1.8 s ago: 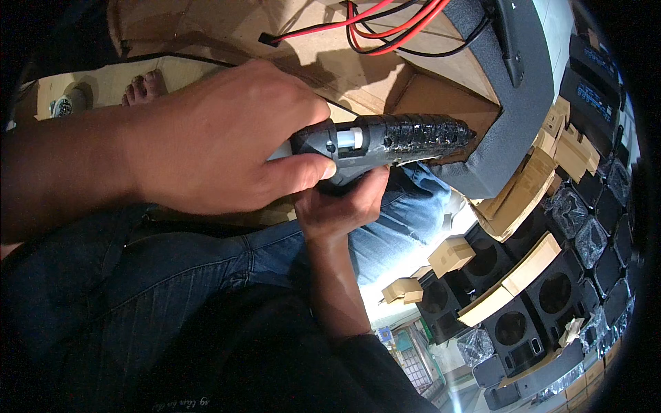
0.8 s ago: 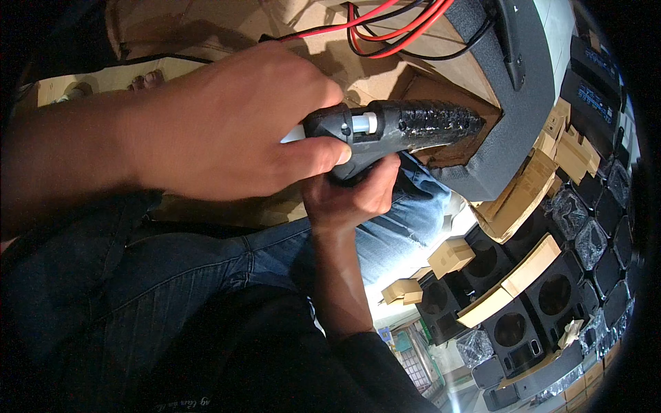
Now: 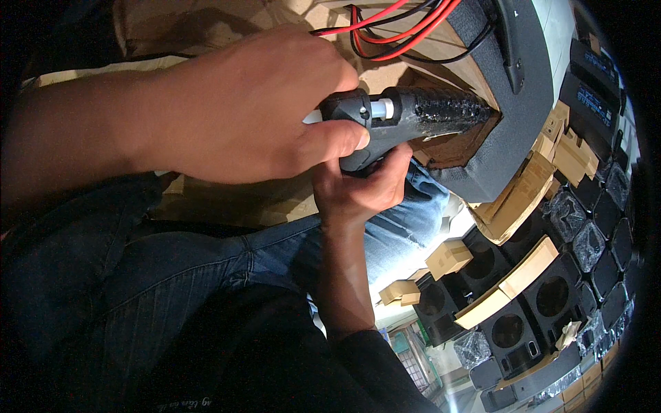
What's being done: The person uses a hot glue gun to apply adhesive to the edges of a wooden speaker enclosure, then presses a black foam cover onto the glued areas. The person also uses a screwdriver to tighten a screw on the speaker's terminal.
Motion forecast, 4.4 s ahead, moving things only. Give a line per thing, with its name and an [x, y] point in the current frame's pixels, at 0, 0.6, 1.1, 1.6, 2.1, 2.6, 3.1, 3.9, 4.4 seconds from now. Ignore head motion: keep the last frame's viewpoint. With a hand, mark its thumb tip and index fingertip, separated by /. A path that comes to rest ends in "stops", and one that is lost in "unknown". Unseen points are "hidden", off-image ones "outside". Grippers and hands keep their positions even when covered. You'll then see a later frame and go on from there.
black hot glue gun: [406, 116] [329, 152] [349, 181] [326, 167] [299, 167] [308, 171] [304, 160] [246, 62] [227, 54]
red-black wire with yellow connector: [348, 28] [348, 28] [348, 28] [348, 28] outside outside [185, 110] [123, 41] [118, 45]
left hand: [347, 137]/[317, 105] [293, 221]/[237, 193] [286, 207]/[251, 177] unknown
right hand: [330, 127]/[385, 122] [270, 193]/[313, 160] [297, 212]/[332, 182] [285, 222]/[304, 173] [280, 227]/[294, 184] [289, 223]/[305, 192] [281, 215]/[292, 177] [283, 121]/[295, 60] [270, 89]/[278, 47]

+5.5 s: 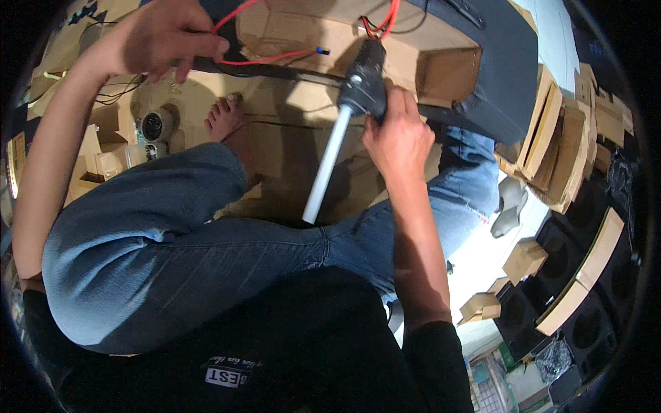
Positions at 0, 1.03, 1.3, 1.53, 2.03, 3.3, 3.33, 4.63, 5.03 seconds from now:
black hot glue gun: [365, 78] [354, 71] [389, 77] [392, 77] [386, 75] [378, 89] [381, 90] [374, 78] [334, 71]
red-black wire with yellow connector: [217, 41] [202, 38] [201, 37] [202, 37] [200, 37] [200, 36] [201, 37] [205, 37] [221, 39]
right hand: [371, 118]/[389, 92] [367, 111]/[382, 95] [383, 119]/[407, 104] [383, 119]/[407, 103] [383, 118]/[405, 104] [375, 132]/[401, 109] [376, 132]/[403, 111] [376, 121]/[397, 99] [346, 112]/[360, 79]

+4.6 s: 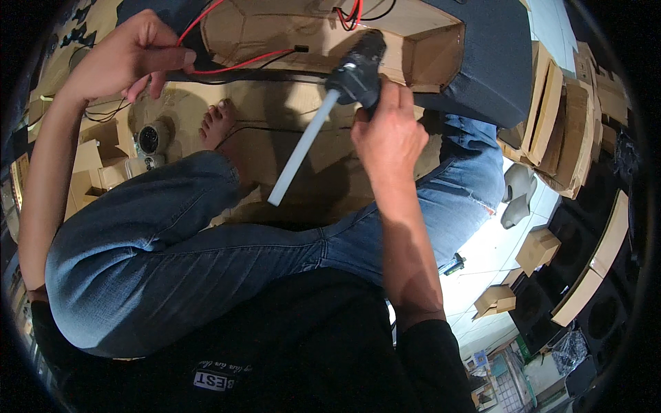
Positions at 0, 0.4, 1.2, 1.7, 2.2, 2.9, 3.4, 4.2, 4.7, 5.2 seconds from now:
black hot glue gun: [358, 70] [317, 68] [276, 60] [276, 58] [334, 124] [363, 147] [373, 159] [385, 155] [379, 156] [407, 163]
red-black wire with yellow connector: [182, 50] [197, 50] [198, 62] [197, 61] [205, 64] [229, 80] [229, 43] [233, 65] [201, 79] [331, 152]
left hand: [188, 56]/[176, 76] [196, 62]/[171, 81] [192, 70]/[169, 92] [195, 69]/[172, 90] [199, 69]/[191, 82] [236, 84]/[228, 98] outside outside outside [250, 186]/[269, 172]
right hand: [366, 114]/[385, 89] [333, 108]/[344, 72] [313, 77]/[304, 49] [315, 78]/[304, 44] [358, 159]/[352, 116] [361, 180]/[379, 142] [367, 187]/[386, 148] [375, 183]/[397, 147] [372, 181]/[394, 146] [377, 183]/[398, 152]

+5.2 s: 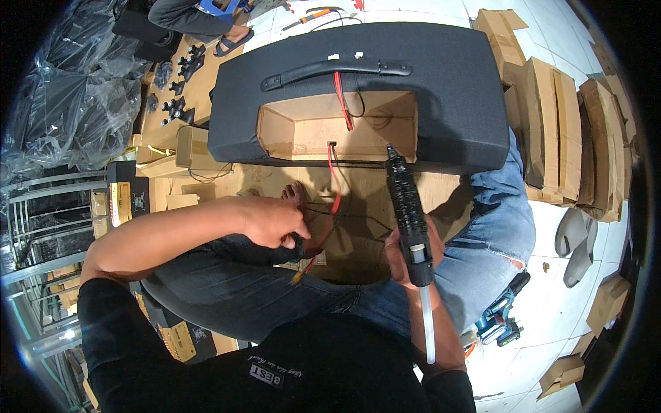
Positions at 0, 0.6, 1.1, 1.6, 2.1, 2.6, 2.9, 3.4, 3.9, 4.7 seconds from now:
black hot glue gun: [411, 222] [406, 217] [396, 216] [394, 213] [394, 211] [414, 208] [410, 207] [407, 206] [403, 209] [389, 150]
black wooden speaker enclosure: [353, 97] [353, 97] [353, 97] [353, 97] [353, 97] [353, 97] [353, 97] [353, 97] [356, 105] [370, 99]
red-black wire bundle with white connectors: [342, 101] [343, 103] [307, 108] [306, 107] [323, 141] [327, 158] [305, 123] stops
left hand: [294, 238]/[312, 231] [351, 104]/[360, 120] [309, 101]/[319, 110] [308, 92]/[316, 102] [320, 142]/[315, 154] [288, 225]/[334, 192] [294, 257]/[332, 218] [312, 177]/[315, 149] [296, 83]/[302, 53] [320, 39]/[327, 24]
right hand: [386, 240]/[403, 213] [387, 238]/[402, 210] [387, 237]/[400, 210] [382, 237]/[397, 207] [384, 237]/[397, 207] [391, 234]/[406, 208] [389, 233]/[400, 208] [387, 234]/[399, 208] [384, 236]/[393, 213] [362, 179]/[373, 166]

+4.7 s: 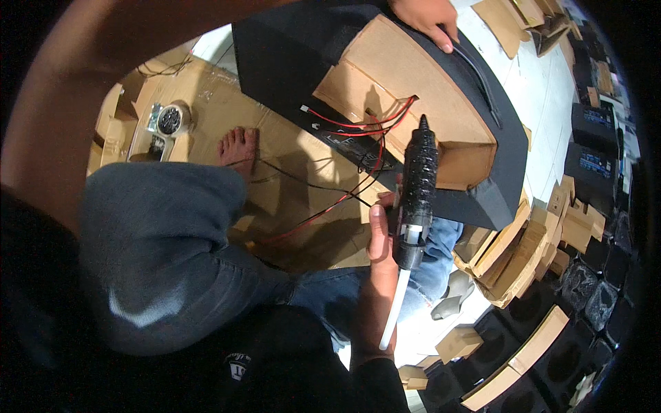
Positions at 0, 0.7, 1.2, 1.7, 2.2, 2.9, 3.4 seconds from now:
black hot glue gun: [416, 198] [421, 253] [453, 356] [423, 338] [387, 273] [407, 133] [389, 82]
black wooden speaker enclosure: [387, 103] [397, 87] [415, 91] [411, 84] [398, 90] [398, 100] [388, 91]
left hand: [443, 52]/[446, 37] [443, 31]/[440, 20] [452, 40]/[454, 26] [444, 28]/[445, 17] [444, 28]/[435, 13] outside outside
right hand: [372, 202]/[388, 196] [372, 266]/[395, 224] [392, 363]/[430, 321] [361, 350]/[398, 310] [336, 288]/[366, 247] [392, 158]/[421, 129] [397, 120]/[408, 80]

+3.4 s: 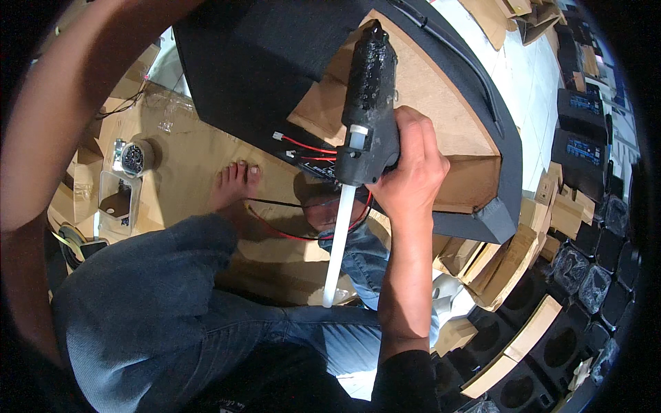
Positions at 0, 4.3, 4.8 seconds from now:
black hot glue gun: [369, 112] [424, 152] [414, 150]
right hand: [378, 154]/[392, 111] [410, 178]/[431, 165] [387, 176]/[425, 156]

